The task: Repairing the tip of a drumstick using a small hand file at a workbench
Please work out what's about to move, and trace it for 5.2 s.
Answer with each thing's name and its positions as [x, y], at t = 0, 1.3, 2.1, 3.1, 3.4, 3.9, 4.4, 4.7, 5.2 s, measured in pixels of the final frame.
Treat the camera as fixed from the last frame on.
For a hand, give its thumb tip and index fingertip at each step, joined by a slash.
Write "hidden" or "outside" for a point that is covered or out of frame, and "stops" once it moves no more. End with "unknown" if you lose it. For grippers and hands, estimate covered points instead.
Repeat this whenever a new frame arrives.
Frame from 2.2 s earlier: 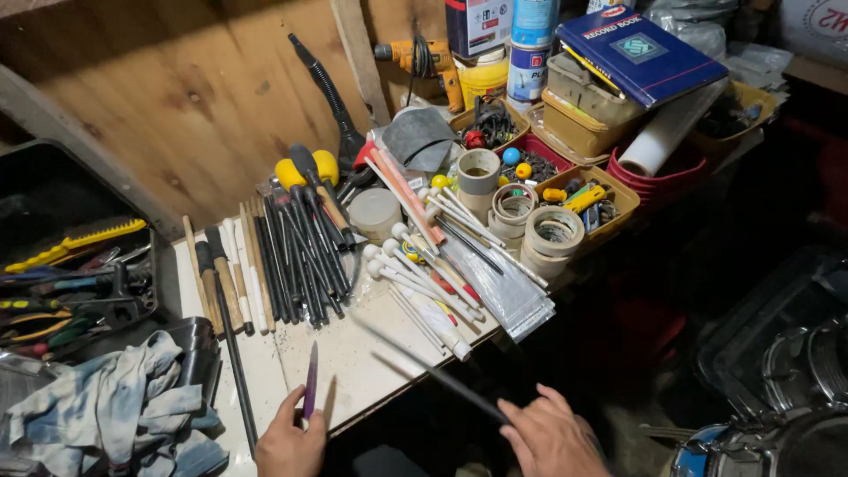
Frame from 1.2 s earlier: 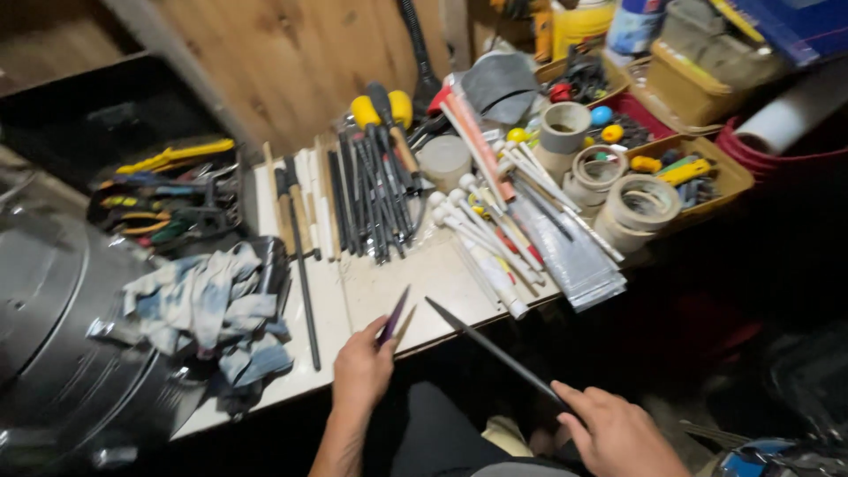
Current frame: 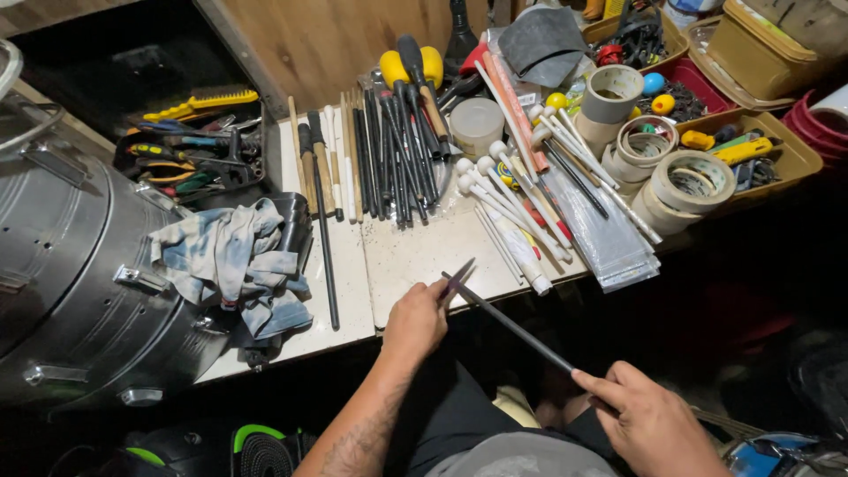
black drumstick: [530, 339] [564, 301] [539, 319] [526, 324] [531, 330] [511, 337] stops
small purple-handled hand file: [454, 280] [407, 292] [355, 392] [341, 395] [369, 363] [424, 300] [430, 282] stops
left hand: [446, 302]/[448, 282] [411, 325]/[417, 318] [361, 425]/[350, 422] [340, 425]/[332, 401] [351, 474]/[348, 469] [415, 320]/[417, 310] [431, 297]/[438, 272] [419, 295]/[424, 276] [421, 300]/[422, 279]
right hand: [597, 408]/[574, 372] [617, 373]/[616, 340] [600, 384]/[596, 349] [587, 384]/[583, 350] [589, 388]/[585, 353] [580, 399]/[571, 370] [607, 412]/[581, 378] [603, 418]/[576, 376] [595, 421]/[571, 375]

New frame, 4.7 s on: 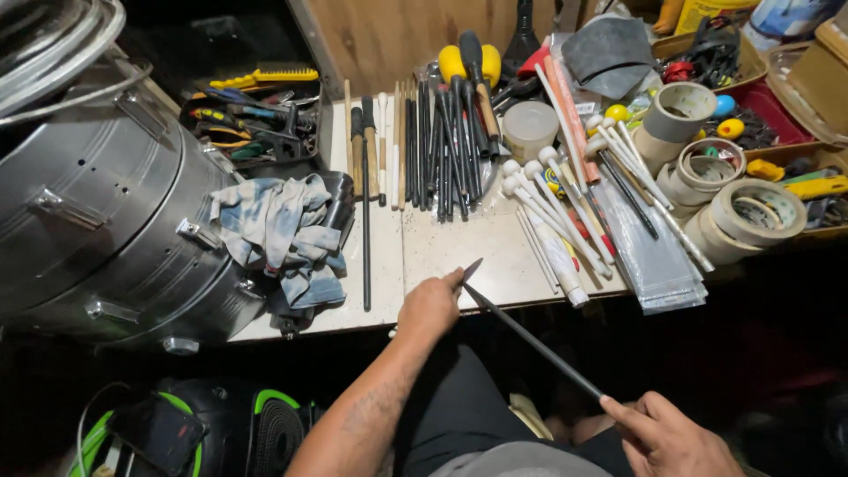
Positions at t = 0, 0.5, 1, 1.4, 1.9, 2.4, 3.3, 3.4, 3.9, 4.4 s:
small purple-handled hand file: [464, 277] [467, 279] [469, 275] [494, 293] [517, 304] [464, 286] [465, 280] [461, 275] [480, 287] [483, 299]
left hand: [458, 290]/[464, 271] [460, 295]/[461, 274] [463, 289]/[469, 270] [494, 304]/[499, 288] [504, 323]/[515, 304] [443, 322]/[469, 279] [452, 300]/[457, 277] [447, 295]/[454, 270] [467, 305]/[473, 281] [468, 320]/[477, 297]
right hand: [630, 441]/[608, 394] [624, 443]/[604, 392] [620, 443]/[597, 391] [610, 433]/[593, 390] [608, 432]/[586, 388] [602, 431]/[587, 388] [612, 428]/[593, 386] [610, 429]/[593, 385] stops

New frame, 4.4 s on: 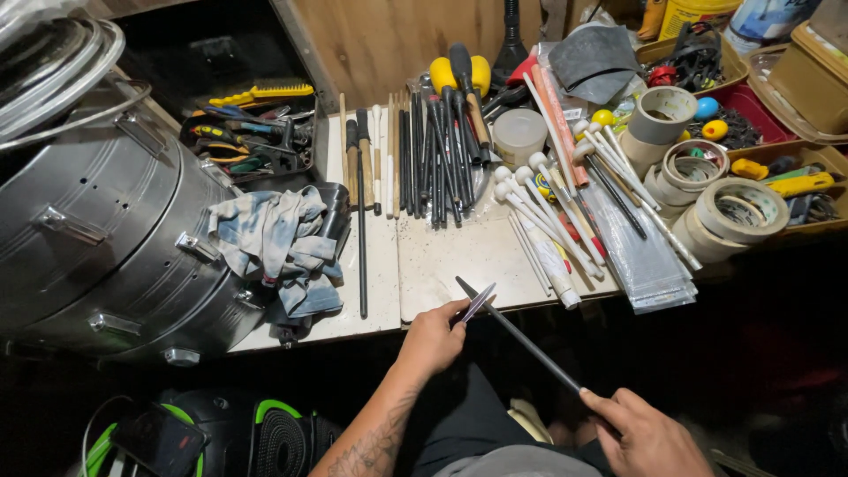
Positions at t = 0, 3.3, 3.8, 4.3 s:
small purple-handled hand file: [476, 303] [383, 348] [441, 293] [448, 287]
left hand: [461, 324]/[470, 302] [369, 368]/[375, 353] [432, 316]/[437, 291] [436, 312]/[446, 288]

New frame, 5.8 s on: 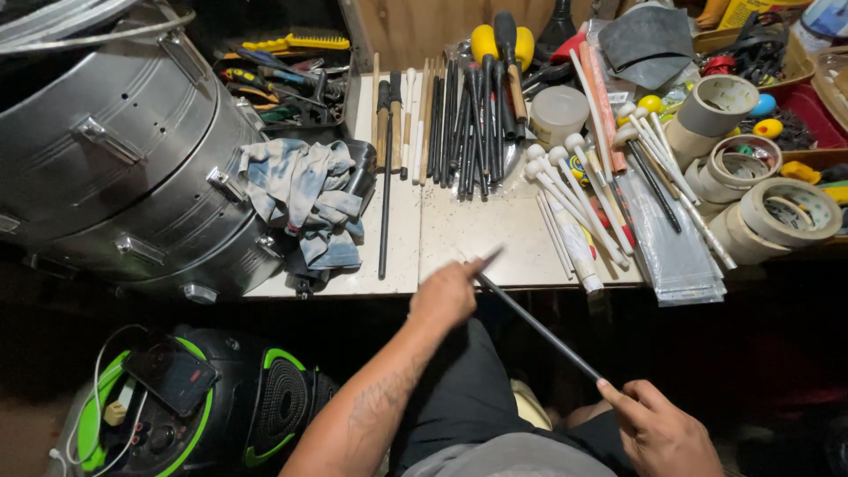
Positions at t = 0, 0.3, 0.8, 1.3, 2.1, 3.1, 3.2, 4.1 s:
small purple-handled hand file: [485, 262] [483, 261] [511, 282] [479, 260] [448, 251] [488, 258] [495, 265] [491, 257]
left hand: [472, 287]/[485, 264] [471, 286]/[483, 263] [483, 305]/[510, 269] [470, 291]/[479, 263] [438, 277]/[443, 249] [476, 285]/[484, 263] [481, 290]/[490, 267] [475, 273]/[483, 257]
right hand: [627, 423]/[603, 382] [626, 422]/[601, 383] [622, 420]/[601, 381] [606, 409]/[601, 377] [612, 406]/[610, 381] [618, 400]/[613, 385] [617, 399]/[612, 385] [632, 400]/[617, 384]

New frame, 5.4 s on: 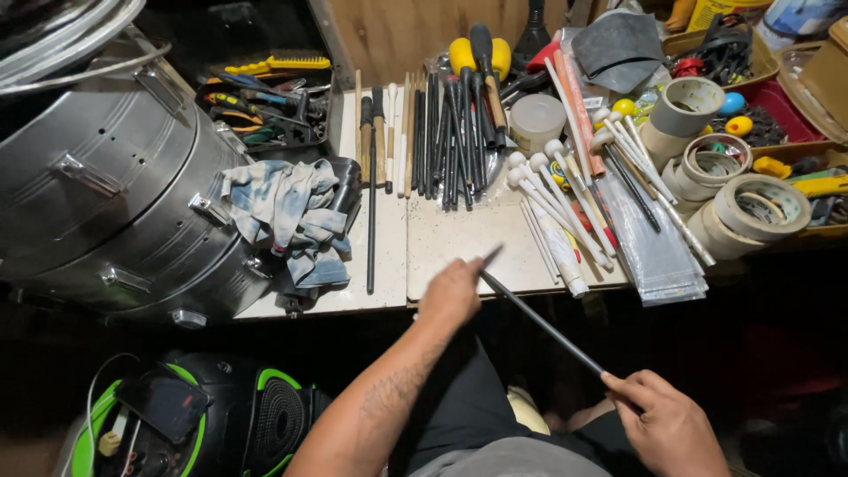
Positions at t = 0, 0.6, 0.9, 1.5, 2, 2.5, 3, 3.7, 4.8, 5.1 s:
small purple-handled hand file: [486, 261] [503, 274] [470, 255] [491, 272] [485, 267] [488, 274] [467, 261] [504, 283] [521, 302] [446, 260]
left hand: [473, 283]/[483, 266] [477, 299]/[496, 274] [456, 272]/[462, 257] [476, 296]/[485, 273] [474, 293]/[482, 270] [471, 305]/[487, 277] [452, 286]/[461, 263] [481, 303]/[496, 276] [487, 327]/[505, 298] [437, 281]/[439, 261]
right hand: [614, 398]/[605, 375] [613, 402]/[603, 377] [609, 403]/[604, 377] [609, 398]/[604, 373] [602, 398]/[593, 370] [597, 397]/[592, 372] [603, 393]/[599, 376] [601, 390]/[596, 373] [592, 388]/[588, 368] [588, 403]/[584, 373]

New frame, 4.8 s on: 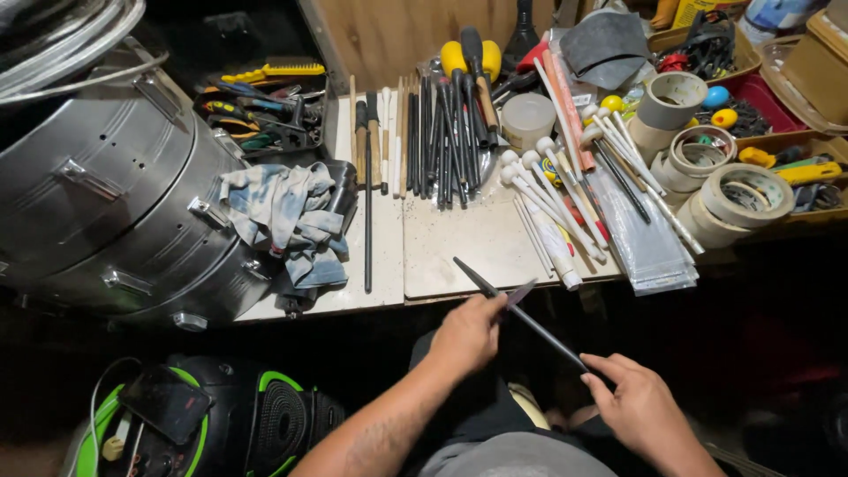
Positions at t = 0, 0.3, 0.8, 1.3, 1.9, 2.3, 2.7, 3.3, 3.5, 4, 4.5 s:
black drumstick: [530, 322] [532, 327] [524, 325] [523, 322] [519, 318] [517, 318] [519, 319] [516, 319] stops
small purple-handled hand file: [515, 295] [441, 257] [483, 278] [492, 282] [478, 271] [455, 263] [486, 281] [482, 280] [459, 267] stops
left hand: [483, 321]/[499, 292] [433, 277]/[434, 257] [466, 295]/[470, 275] [468, 303]/[483, 278] [463, 301]/[480, 273] [443, 294]/[460, 267] [456, 309]/[484, 266] [454, 316]/[468, 282] [444, 295]/[452, 273] [448, 299]/[453, 277] [455, 300]/[467, 274]
right hand: [587, 377]/[583, 358] [584, 392]/[579, 363] [583, 381]/[578, 362] [584, 377]/[579, 359] [579, 376]/[575, 356] [579, 378]/[574, 357] [580, 373]/[574, 359] [578, 372]/[569, 362] [579, 372]/[568, 366] [572, 371]/[561, 380] [572, 372]/[562, 374]

